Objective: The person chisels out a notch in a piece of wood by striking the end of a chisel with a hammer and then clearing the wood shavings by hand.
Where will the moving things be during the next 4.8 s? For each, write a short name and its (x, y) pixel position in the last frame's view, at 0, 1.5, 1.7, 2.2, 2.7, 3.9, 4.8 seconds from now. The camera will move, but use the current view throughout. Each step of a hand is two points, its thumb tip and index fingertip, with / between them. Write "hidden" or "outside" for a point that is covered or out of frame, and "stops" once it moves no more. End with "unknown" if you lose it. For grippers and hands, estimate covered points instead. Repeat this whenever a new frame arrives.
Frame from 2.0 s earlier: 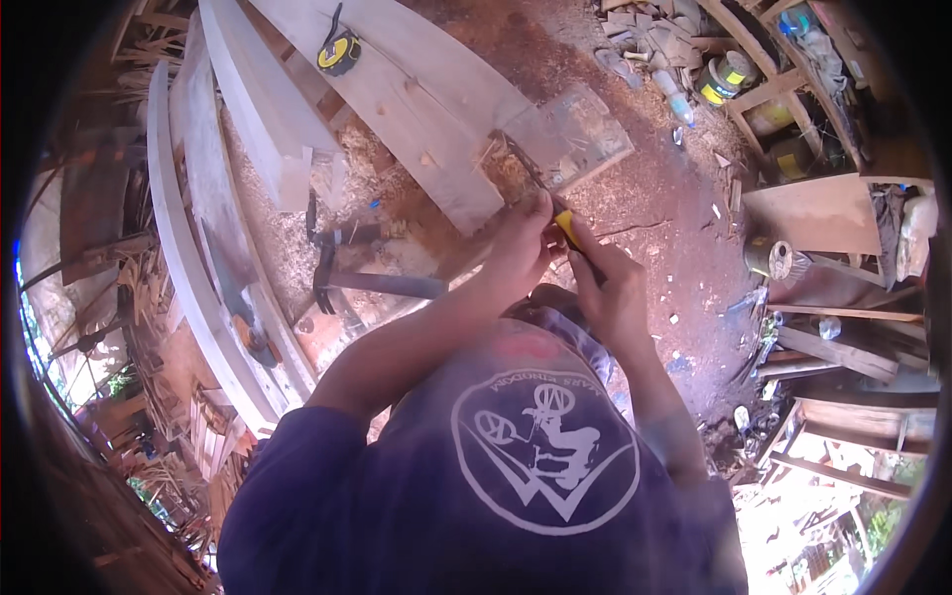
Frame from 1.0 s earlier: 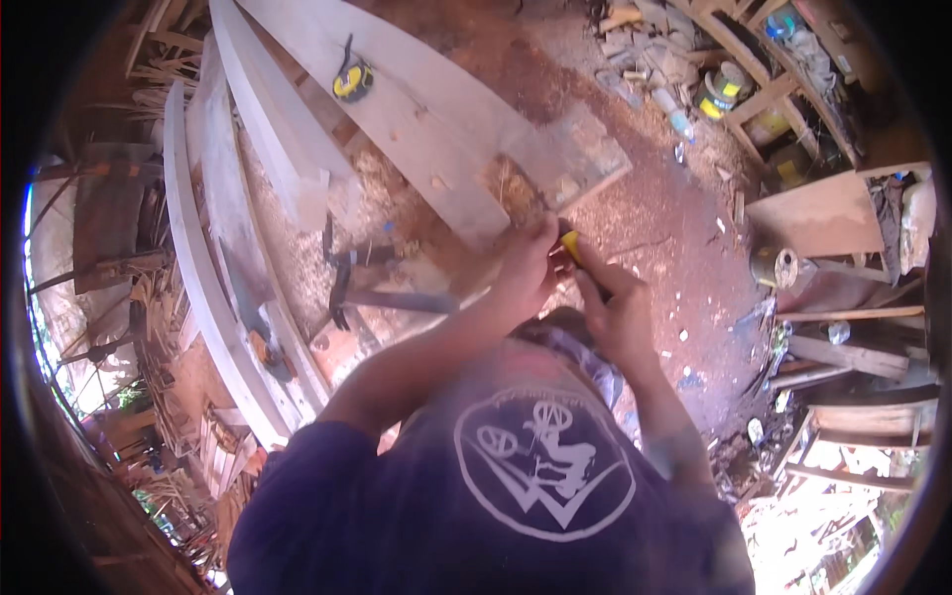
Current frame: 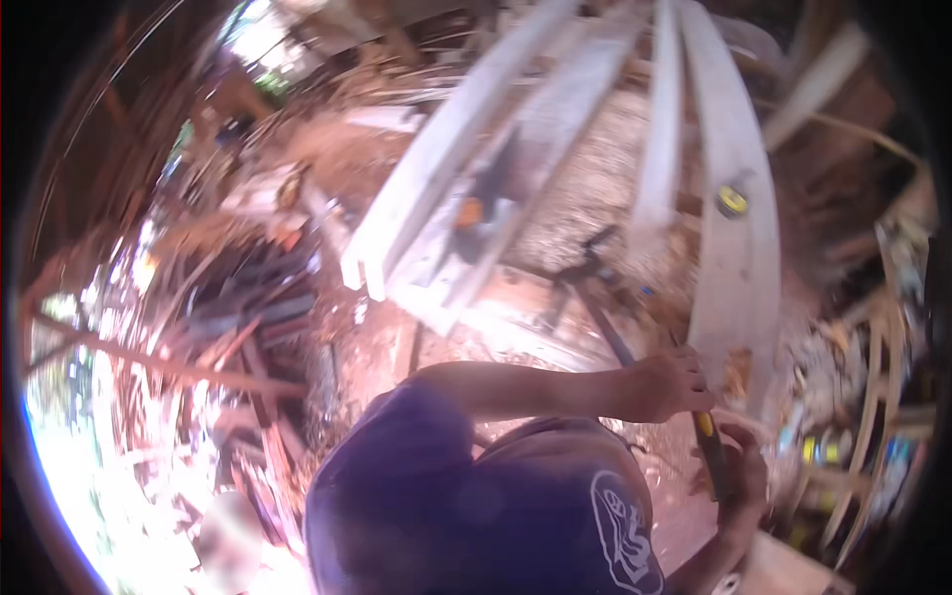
chisel with yellow and black handle: (702, 421) (763, 292) (761, 296) (771, 306) (773, 309) (763, 325) (751, 330)
claw hammer with wooden handle: (599, 317) (746, 510) (758, 494) (896, 411) hidden (821, 365) (796, 511)
left hand: (683, 405)/(693, 397) (764, 323)/(767, 309) (762, 324)/(765, 311) (765, 330)/(772, 312) (765, 332)/(772, 315) (751, 337)/(760, 321) (742, 347)/(724, 341)
right hand: (732, 439)/(725, 419) (704, 525)/(703, 530) (716, 515)/(715, 520) (872, 425)/(875, 428) (908, 362)/(923, 352) (822, 401)/(832, 398) (769, 518)/(766, 523)

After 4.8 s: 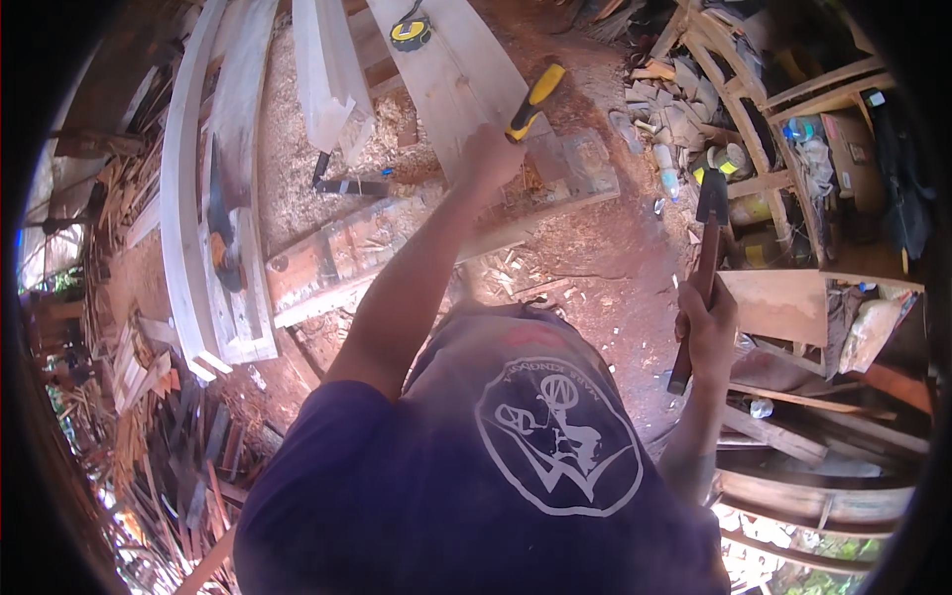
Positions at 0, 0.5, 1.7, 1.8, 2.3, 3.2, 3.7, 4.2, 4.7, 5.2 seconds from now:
chisel with yellow and black handle: (522, 122) (456, 127) (517, 119) (516, 116) (413, 83) (481, 108) (472, 122) (474, 122) (481, 120) (491, 111)
claw hammer with wooden handle: (705, 265) (721, 279) (703, 271) (702, 277) (706, 294) (667, 217) (481, 113) (436, 98) (355, 24) (440, 82)
left hand: (523, 143)/(503, 151) (487, 146)/(468, 164) (532, 143)/(532, 148) (530, 140)/(525, 144) (452, 83)/(449, 105) (514, 100)/(507, 124) (506, 103)/(500, 102) (508, 110)/(502, 114) (516, 116)/(514, 119) (528, 104)/(528, 101)
right hand: (684, 283)/(687, 288) (702, 294)/(704, 302) (683, 287)/(685, 295) (682, 295)/(684, 302) (689, 303)/(690, 312) (654, 242)/(666, 251) (520, 143)/(545, 88) (485, 134)/(498, 75) (482, 109)/(489, 48) (498, 117)/(545, 94)

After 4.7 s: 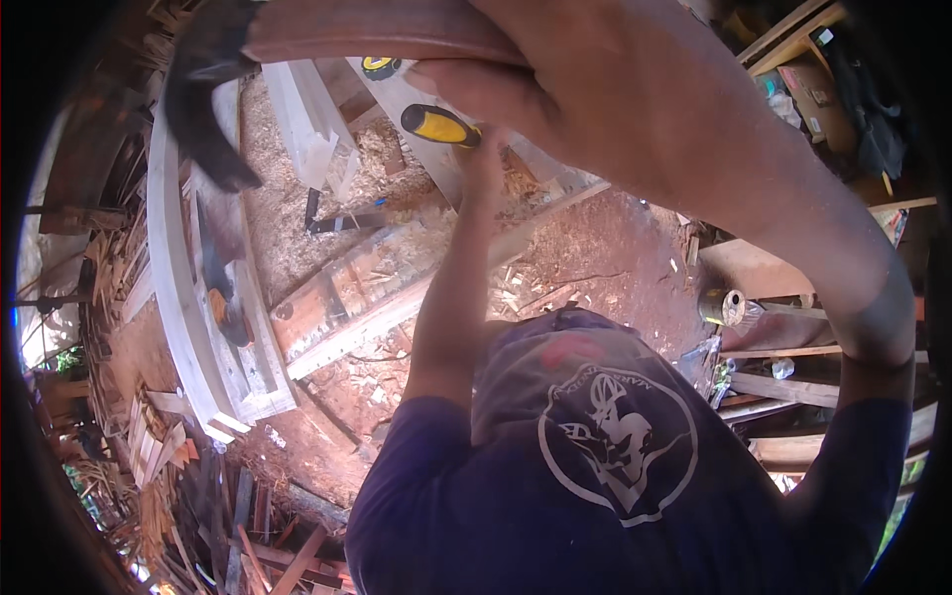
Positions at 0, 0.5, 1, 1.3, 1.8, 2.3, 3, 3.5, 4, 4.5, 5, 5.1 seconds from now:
chisel with yellow and black handle: (464, 135) (473, 124) (446, 124) (457, 129) (454, 133) (440, 103) (553, 272) (539, 260) (536, 257) stops
claw hammer with wooden handle: (357, 30) (440, 84) outside (487, 30) (459, 73) (676, 150) (654, 380) (603, 390) (555, 439) (526, 416) (541, 383) (533, 379)
left hand: (497, 126)/(496, 130) (509, 112)/(507, 110) (483, 114)/(475, 137) (494, 115)/(491, 138) (492, 121)/(492, 119) (493, 102)/(484, 129) (548, 296)/(554, 257) (527, 274)/(531, 240) (527, 275)/(529, 238) (521, 273)/(537, 240) (522, 276)/(522, 233) (523, 274)/(522, 234)
right hand: (490, 100)/(488, 42) (504, 109)/(541, 84) (580, 50)/(654, 65) (556, 99)/(598, 69) (530, 128)/(564, 88) (662, 173)/(674, 194) (641, 379)/(623, 397) (580, 388)/(582, 394) (530, 416)/(549, 420) (525, 376)/(535, 381) (526, 364)/(535, 374) (523, 365)/(532, 374)

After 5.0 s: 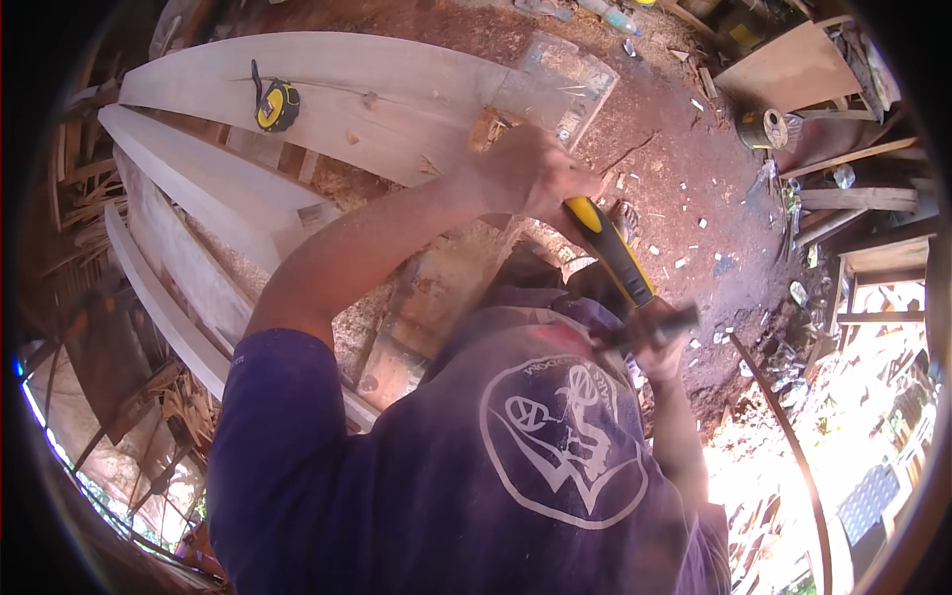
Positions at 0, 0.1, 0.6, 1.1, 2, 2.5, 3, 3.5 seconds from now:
chisel with yellow and black handle: (583, 214) (582, 215) (579, 208) (580, 206) (585, 194) (587, 197) (543, 126) (341, 244)
claw hammer with wooden handle: (649, 330) (640, 330) (633, 310) (635, 302) (664, 319) (625, 278) (676, 282) (705, 120)
left hand: (585, 243)/(560, 195) (584, 240)/(560, 195) (578, 237)/(563, 191) (580, 244)/(561, 192) (592, 243)/(566, 183) (590, 244)/(567, 187) (496, 108)/(515, 124) (361, 241)/(359, 246)
right hand: (627, 317)/(639, 322) (624, 321)/(637, 325) (619, 310)/(630, 315) (629, 305)/(636, 310) (645, 310)/(651, 302) (628, 295)/(639, 289) (657, 278)/(658, 269) (714, 160)/(721, 152)

